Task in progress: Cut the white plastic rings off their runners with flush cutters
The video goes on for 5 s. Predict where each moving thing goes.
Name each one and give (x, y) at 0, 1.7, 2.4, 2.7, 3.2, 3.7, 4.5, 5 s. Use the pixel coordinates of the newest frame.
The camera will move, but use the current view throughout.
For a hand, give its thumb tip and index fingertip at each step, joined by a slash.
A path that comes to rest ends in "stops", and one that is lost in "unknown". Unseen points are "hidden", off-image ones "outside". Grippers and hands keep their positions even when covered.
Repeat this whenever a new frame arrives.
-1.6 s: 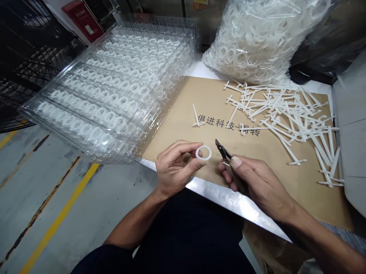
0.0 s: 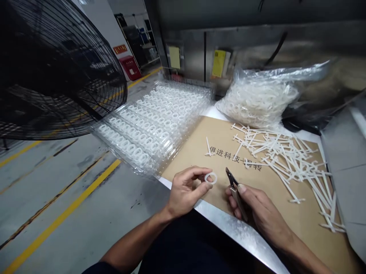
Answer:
flush cutters: (234, 187) (241, 177) (233, 166) (234, 167) (236, 169) (237, 171) (202, 145) (277, 149)
white plastic runner with rings: hidden hidden hidden hidden hidden (221, 159) (206, 169) (220, 167)
left hand: (210, 184)/(211, 172) (176, 68)/(170, 71) outside outside unknown
right hand: (236, 183)/(225, 198) (247, 171)/(229, 185) (233, 181)/(236, 170) unknown

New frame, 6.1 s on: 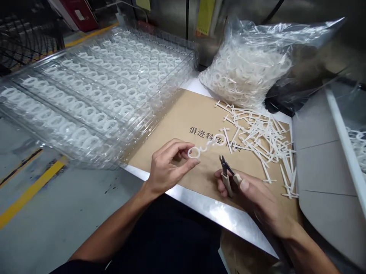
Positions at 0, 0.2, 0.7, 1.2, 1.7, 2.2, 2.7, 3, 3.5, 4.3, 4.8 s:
flush cutters: (227, 174) (224, 178) (219, 177) (219, 178) (218, 176) (217, 176) (217, 175) (217, 174) (217, 172) stops
white plastic runner with rings: (207, 146) (210, 150) (212, 154) (213, 157) (213, 157) (213, 157) (214, 158) (215, 158) (238, 160) stops
left hand: (198, 159)/(194, 148) (202, 164)/(198, 153) (205, 169)/(200, 156) (203, 168)/(201, 155) (204, 167)/(202, 156) (203, 167)/(202, 156) (204, 167)/(204, 157) (204, 169)/(204, 156) (203, 165)/(201, 160) (204, 167)/(201, 159) (205, 168)/(202, 159)
right hand: (239, 179)/(217, 179) (234, 183)/(218, 192) (224, 181)/(223, 199) (220, 179)/(222, 198) (221, 178)/(224, 198) (220, 178)/(222, 198) (220, 178)/(222, 197) (221, 178)/(220, 197) (220, 175)/(224, 198) (224, 171)/(219, 193) (224, 172)/(218, 193)

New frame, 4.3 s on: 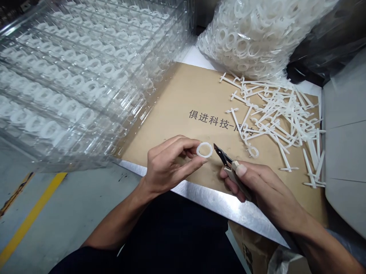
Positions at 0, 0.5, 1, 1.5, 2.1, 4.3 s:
left hand: (207, 158)/(203, 149) (209, 160)/(205, 149) (209, 162)/(202, 151) (206, 158)/(202, 150) (206, 160)/(202, 151) outside
right hand: (234, 162)/(227, 188) (234, 164)/(226, 187) (234, 164)/(223, 183) (235, 163)/(222, 179) (235, 164)/(221, 178) (238, 167)/(228, 191)

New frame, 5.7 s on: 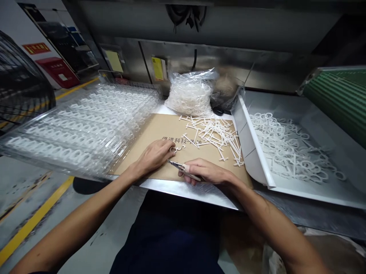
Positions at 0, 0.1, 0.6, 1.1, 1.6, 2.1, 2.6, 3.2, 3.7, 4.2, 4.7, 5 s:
flush cutters: (183, 169) (183, 168) (185, 163) (187, 160) stops
white plastic runner with rings: (177, 148) (178, 148) (177, 146) (172, 144) (175, 147) (176, 148) (177, 149) (184, 147) hidden hidden hidden hidden
left hand: (174, 152)/(175, 150) (175, 152)/(176, 149) (172, 150)/(173, 146) (167, 149)/(168, 144) (170, 152)/(169, 147) (171, 154)/(171, 148) (173, 155)/(172, 149) (175, 157)/(173, 149) stops
right hand: (182, 169)/(182, 179) (182, 167)/(182, 178) (185, 159)/(183, 173) (187, 159)/(184, 169) (185, 161)/(187, 172) (185, 161)/(186, 172) (186, 161)/(187, 173) (187, 160)/(187, 174) (188, 156)/(186, 170) stops

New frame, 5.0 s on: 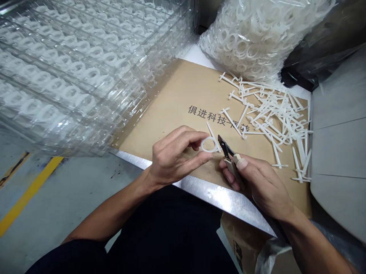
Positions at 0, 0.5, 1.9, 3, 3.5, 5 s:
flush cutters: (229, 155) (229, 156) (249, 140) stops
white plastic ring: (209, 145) (209, 145) (209, 147) (211, 148) (196, 142) hidden
left hand: (215, 154)/(210, 140) (218, 157)/(210, 143) (219, 160)/(208, 145) (218, 160)/(209, 146) (201, 151)/(196, 136) unknown
right hand: (234, 157)/(221, 172) (235, 157)/(222, 170) (266, 141)/(237, 146) (265, 141)/(233, 145) (261, 142)/(231, 143) (264, 139)/(234, 145)

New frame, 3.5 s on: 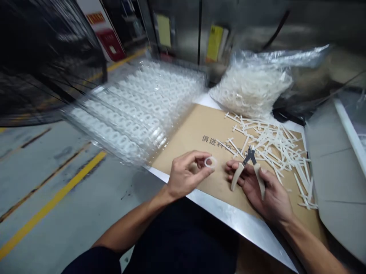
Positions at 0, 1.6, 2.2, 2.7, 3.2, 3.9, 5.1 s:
flush cutters: (249, 161) (247, 162) (249, 161) (250, 164) (252, 153) (274, 154) (230, 178)
white plastic runner with rings: hidden hidden hidden hidden outside (217, 166) (225, 158)
right hand: (259, 165)/(236, 165) (258, 162)/(238, 166) (257, 149)/(243, 158) (255, 149)/(246, 160) (260, 147)/(250, 140) (284, 156)/(260, 151) (235, 183)/(223, 188)

